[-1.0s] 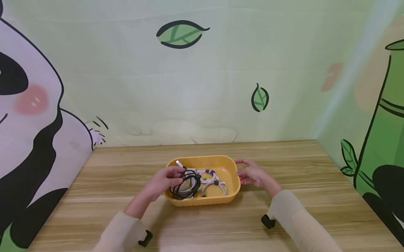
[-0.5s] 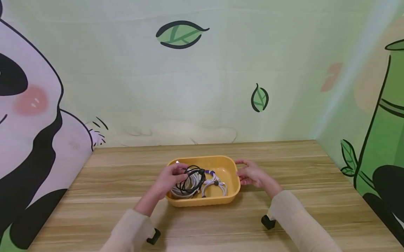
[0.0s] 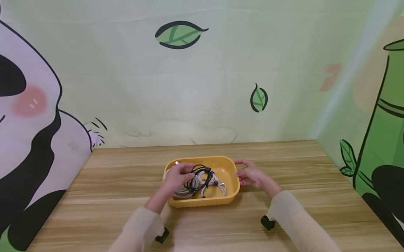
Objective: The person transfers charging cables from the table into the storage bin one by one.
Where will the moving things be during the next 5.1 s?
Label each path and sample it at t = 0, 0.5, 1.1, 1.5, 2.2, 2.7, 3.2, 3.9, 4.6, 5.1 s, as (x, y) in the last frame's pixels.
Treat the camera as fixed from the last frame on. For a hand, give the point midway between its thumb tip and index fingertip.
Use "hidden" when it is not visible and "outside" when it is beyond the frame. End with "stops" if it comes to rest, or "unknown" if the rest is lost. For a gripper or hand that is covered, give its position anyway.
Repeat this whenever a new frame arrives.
coiled black charging cable: (198, 178) (205, 176) (211, 176) (215, 176) (218, 176) stops
left hand: (193, 167) (199, 165) (205, 164) (208, 165) (211, 165) (212, 165) (213, 165) (213, 165) (210, 160) (201, 151)

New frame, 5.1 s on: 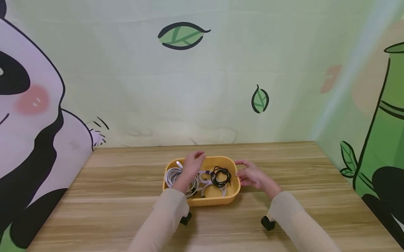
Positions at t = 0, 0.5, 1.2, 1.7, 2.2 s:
left hand: (202, 151) (191, 144) (170, 140) (162, 145) unknown

